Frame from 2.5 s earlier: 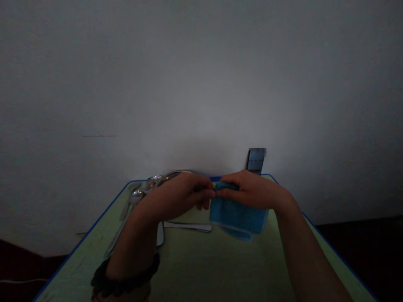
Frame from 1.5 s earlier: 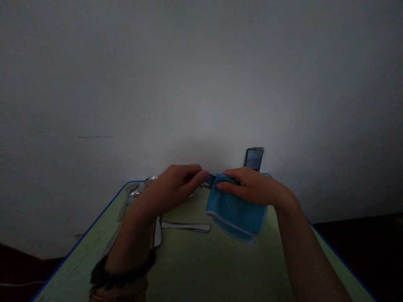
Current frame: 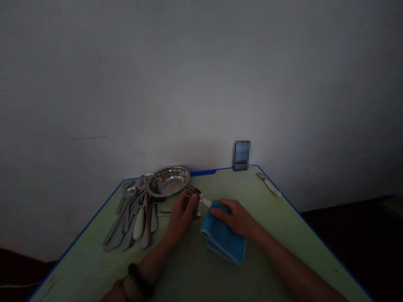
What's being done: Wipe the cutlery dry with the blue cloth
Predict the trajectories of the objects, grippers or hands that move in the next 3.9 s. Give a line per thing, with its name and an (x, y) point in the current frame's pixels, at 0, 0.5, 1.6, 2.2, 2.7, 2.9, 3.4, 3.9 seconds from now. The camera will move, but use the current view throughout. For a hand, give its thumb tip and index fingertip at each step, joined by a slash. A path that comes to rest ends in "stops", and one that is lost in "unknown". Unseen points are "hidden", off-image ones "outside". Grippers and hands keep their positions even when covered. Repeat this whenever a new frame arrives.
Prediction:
blue cloth: (224, 233) (221, 228) (221, 227) (232, 225) (227, 233) (226, 233) (226, 227) (220, 231)
white-handled fork: (205, 201) (199, 202) (202, 199) (209, 203) (212, 208) (211, 207) (193, 196) (211, 203)
left hand: (199, 198)/(201, 201) (191, 192)/(194, 194) (197, 192)/(200, 196) (201, 203)/(201, 196) (206, 208)/(207, 201) (205, 206)/(207, 200) (181, 189)/(188, 191) (203, 199)/(203, 194)
right hand: (212, 212)/(217, 219) (214, 205)/(216, 213) (216, 204)/(218, 211) (223, 197)/(227, 211) (215, 210)/(222, 220) (216, 208)/(222, 219) (220, 207)/(219, 211) (221, 198)/(209, 203)

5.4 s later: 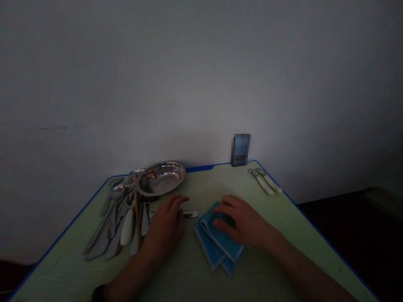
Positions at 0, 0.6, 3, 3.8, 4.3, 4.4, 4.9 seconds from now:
blue cloth: (218, 240) (219, 204) (219, 184) (228, 187) (210, 198) stops
white-handled fork: (128, 221) (128, 221) (192, 215) (199, 196) (204, 216) (205, 215) (211, 211)
left hand: (183, 211)/(190, 200) (179, 236)/(193, 227) (197, 204)/(201, 209) (199, 208)/(205, 205) (209, 221)/(212, 224) (210, 224)/(213, 224) (210, 220)/(211, 225)
right hand: (217, 223)/(212, 212) (224, 205)/(221, 195) (243, 183)/(236, 177) (245, 186)/(235, 180) (217, 198)/(214, 194) (217, 197)/(213, 194) (221, 197)/(217, 194)

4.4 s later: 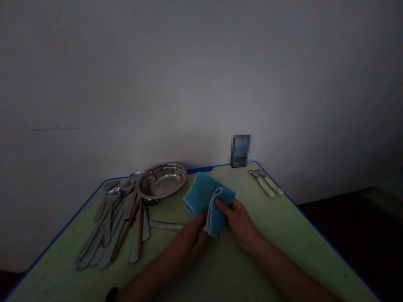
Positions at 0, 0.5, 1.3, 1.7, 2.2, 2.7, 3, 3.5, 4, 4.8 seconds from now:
blue cloth: (209, 201) (211, 203) (216, 195) (223, 188) (229, 187) (209, 200) (216, 198) (215, 200) (215, 196) (211, 192)
white-handled fork: (205, 221) (211, 216) (208, 213) (200, 201) (201, 201) (205, 220) (213, 217) (213, 215) (206, 205) (204, 206)
left hand: (210, 230)/(213, 230) (210, 226)/(211, 231) (205, 219)/(206, 227) (197, 212)/(201, 221) (197, 212)/(200, 221) (210, 225)/(210, 231) (212, 231)/(215, 224) (214, 231)/(211, 238) (199, 211)/(199, 226) (199, 218)/(194, 213)
right hand: (217, 201)/(213, 198) (222, 202)/(217, 198) (235, 186)/(227, 193) (232, 188)/(229, 187) (239, 190)/(234, 184) (220, 202)/(217, 195) (227, 189)/(223, 192) (223, 193)/(221, 191) (224, 192)/(219, 196) (220, 188)/(218, 185)

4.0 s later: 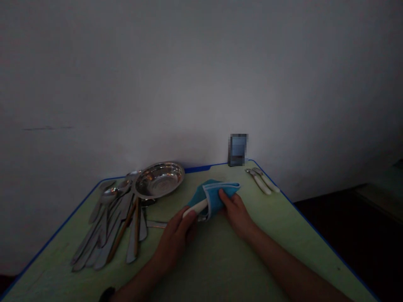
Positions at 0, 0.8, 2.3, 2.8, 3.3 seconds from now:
white-handled fork: (203, 206) (200, 207) (199, 203) (200, 203) (213, 202)
left hand: (196, 212)/(196, 226) (196, 218)/(191, 213) (193, 209)/(194, 206) (195, 215)/(201, 208) (200, 222)/(202, 212)
right hand: (221, 192)/(216, 196) (217, 188)/(215, 185) (219, 187)/(216, 183) (218, 187)/(217, 184) (221, 184)/(220, 183)

